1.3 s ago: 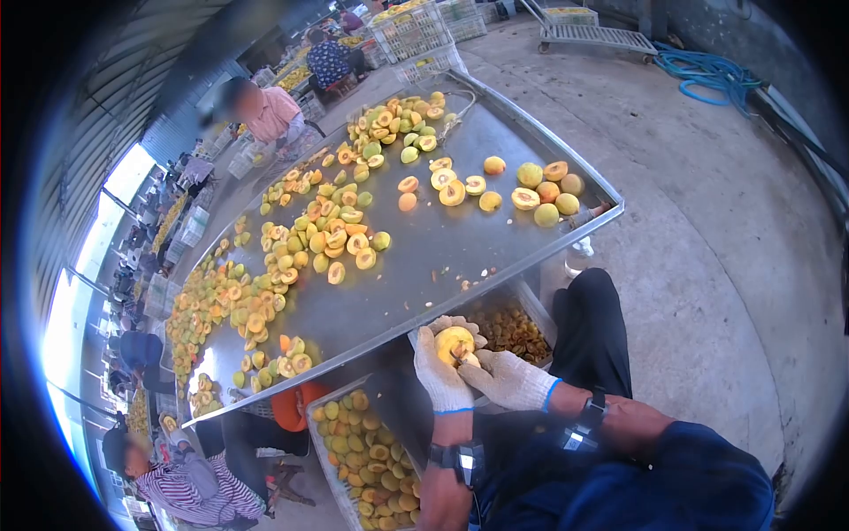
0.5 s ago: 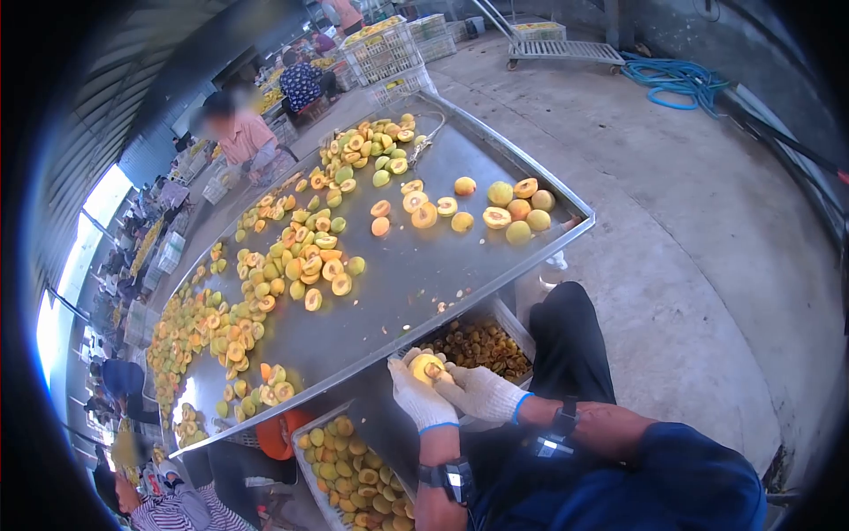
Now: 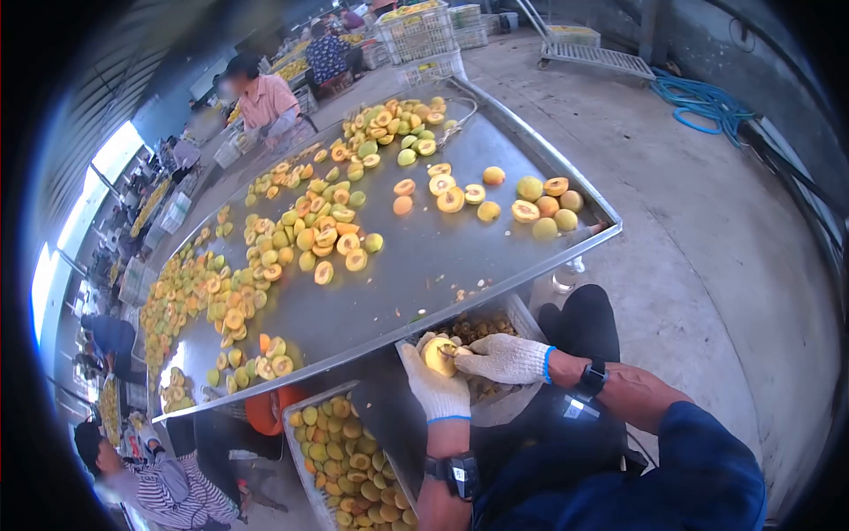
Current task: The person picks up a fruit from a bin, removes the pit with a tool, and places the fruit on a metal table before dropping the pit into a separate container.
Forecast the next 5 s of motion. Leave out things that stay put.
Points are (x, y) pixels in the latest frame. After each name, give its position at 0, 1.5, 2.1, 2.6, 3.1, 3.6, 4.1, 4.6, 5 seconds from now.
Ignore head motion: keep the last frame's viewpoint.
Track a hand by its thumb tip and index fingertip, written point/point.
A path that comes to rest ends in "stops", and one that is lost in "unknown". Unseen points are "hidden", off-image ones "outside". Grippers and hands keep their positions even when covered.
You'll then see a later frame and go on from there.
pitting tool with light wooden handle: (458, 352) (494, 274) stops
pitting tool with dark wrapped handle: (584, 232) hidden (473, 340) (459, 364) (458, 370) (455, 381) (448, 387) (447, 394) (445, 401)
yellow peach half: (440, 354) (435, 355) (437, 359) (441, 364) (441, 367) (441, 369) (432, 371) (432, 378) (433, 380)
left hand: (399, 348)/(429, 339) (400, 349)/(428, 331) (406, 353)/(427, 336) (410, 358)/(429, 340) (413, 359)/(428, 344) (405, 357)/(432, 347) (397, 360)/(426, 350) (398, 366)/(426, 356) (389, 366)/(433, 359)
right hand: (455, 357)/(472, 375) (571, 240)/(579, 231) (484, 358)/(487, 341) (462, 380)/(473, 359) (456, 387)/(470, 364) (453, 395)/(465, 382) (446, 398)/(458, 389) (446, 406)/(456, 405) (447, 411)/(454, 412)

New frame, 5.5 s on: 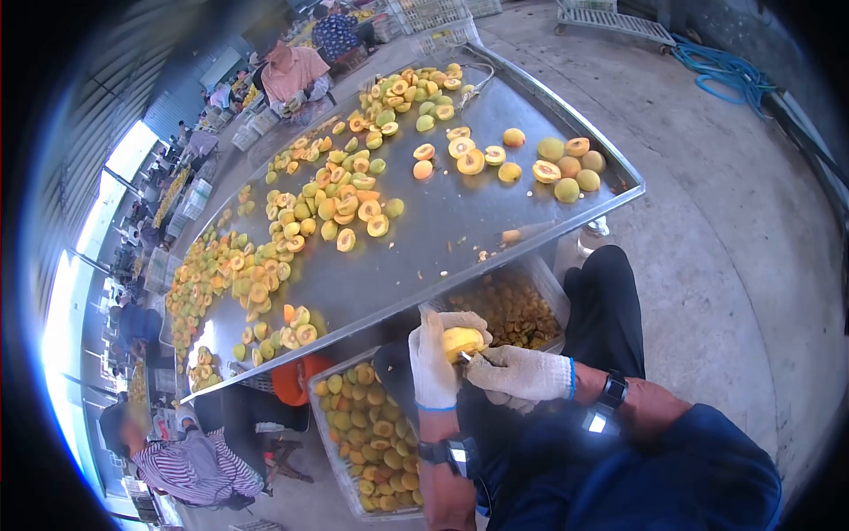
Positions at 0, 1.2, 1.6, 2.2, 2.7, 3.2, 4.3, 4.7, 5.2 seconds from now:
pitting tool with light wooden handle: (517, 235) (517, 235) (517, 235) (517, 235) (517, 235) (517, 235) (517, 235) (517, 235) (510, 203)
pitting tool with dark wrapped handle: (470, 358) (480, 352) (481, 351) (495, 328) (504, 308) (512, 296) (539, 195) (602, 195) (602, 195)
yellow peach half: (460, 342) (467, 337) (469, 338) (422, 341) (346, 476) (372, 499) hidden hidden hidden
left hand: (425, 311)/(475, 325) (448, 323)/(464, 320) (445, 327)/(466, 323) (381, 336)/(414, 318) (343, 474)/(334, 465) (376, 500)/(361, 500) (340, 446)/(336, 444) (362, 340)/(360, 332) (455, 166)/(448, 177)
right hand: (469, 370)/(489, 393) (475, 363)/(483, 363) (478, 362)/(490, 358) (491, 341)/(499, 320) (500, 326)/(510, 337) (502, 315)/(511, 324) (544, 207)/(541, 198) (530, 217)/(530, 213) (510, 212)/(515, 205)

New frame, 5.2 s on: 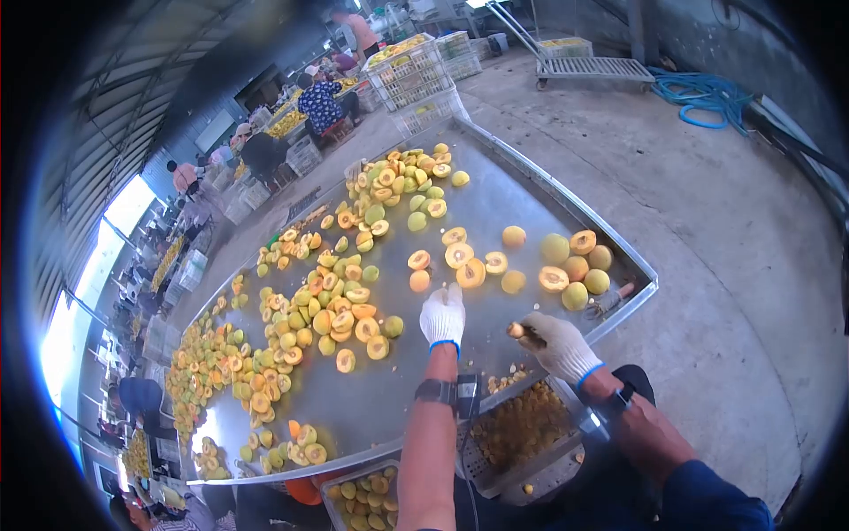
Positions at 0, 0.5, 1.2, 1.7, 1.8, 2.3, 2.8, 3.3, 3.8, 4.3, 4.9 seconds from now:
pitting tool with light wooden handle: (519, 331) (547, 290) (505, 390) (496, 432) (498, 434) (507, 433) (467, 461) (471, 468) (470, 470) (475, 480) (480, 491)
yellow peach half: (471, 273) (493, 273) (495, 416) (488, 439) (488, 442) (454, 456) (445, 461) (451, 465) (449, 463) (456, 470) (466, 480)
left hand: (455, 286)/(448, 294) (499, 273)/(475, 263) (474, 410)/(477, 392) (475, 442)/(482, 422) (478, 445)/(484, 425) (418, 456)/(437, 438) (407, 460)/(426, 438) (421, 458)/(436, 442) (409, 461)/(438, 442) (407, 461)/(453, 448) (418, 463)/(477, 461)
right hand: (519, 344)/(523, 332) (547, 300)/(543, 297) (501, 416)/(494, 403) (496, 454)/(497, 433) (495, 457)/(498, 438) (500, 455)/(509, 431) (470, 479)/(475, 456) (470, 482)/(479, 478) (467, 482)/(479, 476) (469, 492)/(479, 503) (476, 498)/(501, 519)

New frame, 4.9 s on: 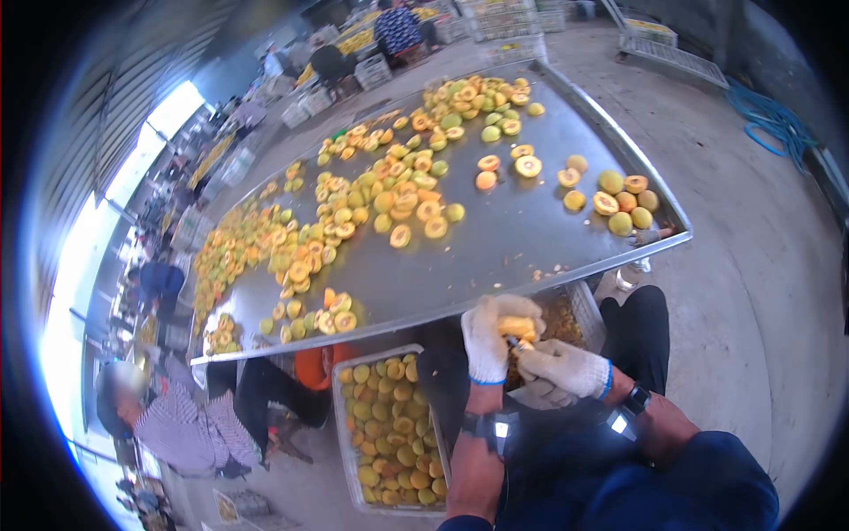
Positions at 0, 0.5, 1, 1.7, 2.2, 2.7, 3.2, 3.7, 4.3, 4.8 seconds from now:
pitting tool with light wooden handle: (523, 348) (538, 346) (562, 298) (568, 298) (563, 312) (557, 314) (561, 325) (560, 335) (519, 349) (509, 345)
yellow peach half: (516, 327) (535, 321) (369, 388) hidden hidden hidden hidden hidden hidden hidden
yellow peach half: (399, 236) (399, 236) (399, 236) (399, 236) (399, 236) (423, 237) (470, 309) (487, 339) stops
left hand: (479, 295)/(528, 313) (498, 288)/(534, 298) (350, 385)/(353, 373) (368, 449)/(358, 447) (381, 241)/(369, 246) (429, 243)/(423, 236) (457, 317)/(459, 295) (451, 333)/(485, 321) stops
right hand: (520, 350)/(535, 383) (545, 338)/(555, 366) (562, 300)/(566, 325) (567, 300)/(568, 322) (555, 321)/(557, 329) (552, 326)/(552, 332) (555, 335)/(555, 341) (556, 348)/(557, 354) (519, 362)/(525, 356) (510, 353)/(511, 336)

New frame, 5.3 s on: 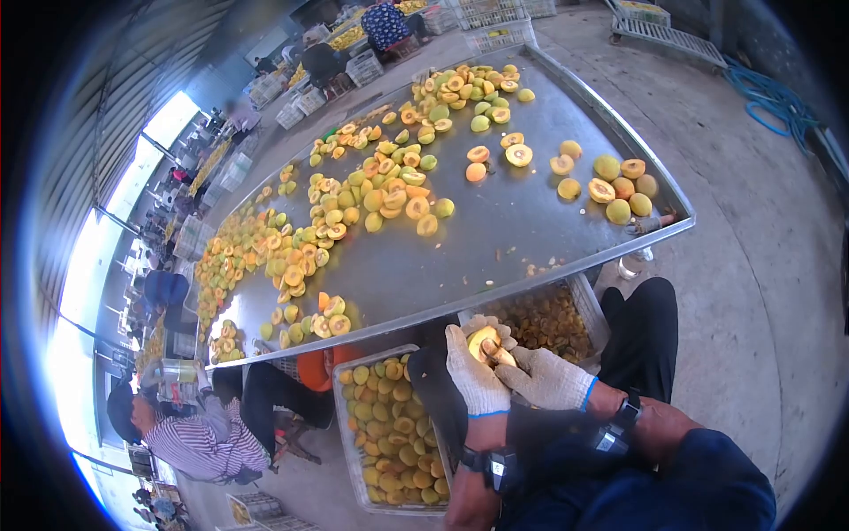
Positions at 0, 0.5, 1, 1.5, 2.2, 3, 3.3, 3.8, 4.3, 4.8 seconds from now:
pitting tool with light wooden handle: (501, 356) (503, 364) (506, 375) (516, 362) (543, 324) (552, 310) (552, 309) (566, 303) (530, 296) (549, 315)
yellow peach half: (484, 344) (491, 346) (500, 363) (508, 343) (470, 345) (376, 468) hidden hidden hidden hidden
yellow peach half: (338, 324) (338, 324) (338, 324) (338, 324) (338, 324) (338, 324) (338, 324) (345, 318) (475, 311) (526, 322)
left hand: (448, 330)/(480, 322) (454, 322)/(494, 329) (480, 330)/(511, 358) (479, 310)/(508, 328) (439, 329)/(466, 322) (381, 465)/(376, 462) (341, 427)/(338, 424) (352, 317)/(331, 317) (479, 305)/(473, 296) (502, 319)/(518, 302)
right hand: (500, 369)/(500, 362) (499, 374)/(497, 375) (508, 379)/(532, 399) (523, 358)/(540, 384) (547, 315)/(549, 347) (550, 308)/(553, 331) (549, 309)/(551, 332) (561, 305)/(561, 327) (516, 317)/(513, 307) (538, 330)/(544, 323)

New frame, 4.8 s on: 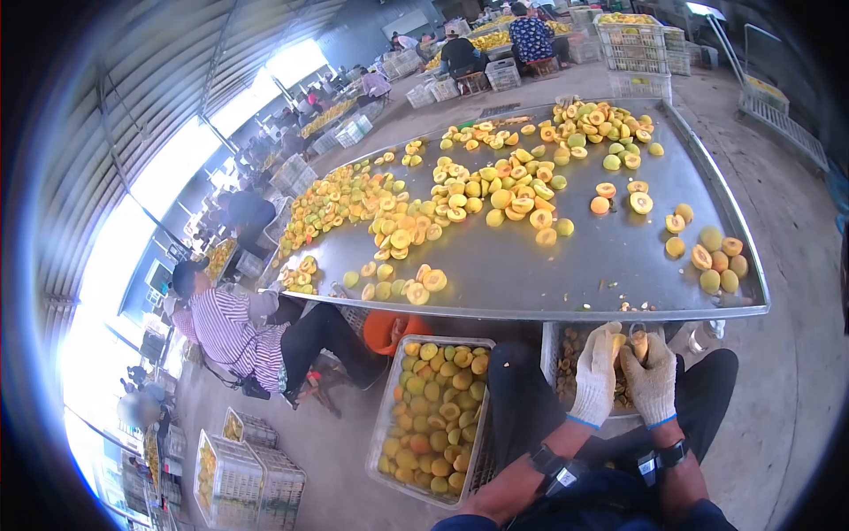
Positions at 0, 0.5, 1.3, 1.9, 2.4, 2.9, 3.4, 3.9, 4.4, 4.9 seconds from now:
pitting tool with light wooden handle: (639, 344) (639, 349) (611, 362) (611, 373) (616, 377) (628, 379) (625, 384) (621, 377) (614, 376) (629, 363)
yellow peach half: (617, 345) (596, 342) (604, 350) (615, 356) (620, 360) (634, 359) (628, 366) (622, 358) (613, 358) (574, 345)
left hand: (600, 335)/(615, 326) (578, 325)/(596, 319) (583, 326)/(603, 330) (599, 325)/(619, 338) (611, 329)/(630, 348) (625, 326)/(641, 343) (620, 330)/(640, 363) (614, 324)/(635, 349) (602, 326)/(619, 341) (549, 322)/(576, 328)
right hand: (627, 353)/(633, 349) (627, 361)/(632, 356) (607, 371)/(614, 368) (605, 381)/(601, 386) (605, 387)/(596, 409) (620, 384)/(609, 403) (617, 392)/(601, 417) (612, 384)/(606, 407) (609, 383)/(606, 382) (625, 368)/(624, 371)

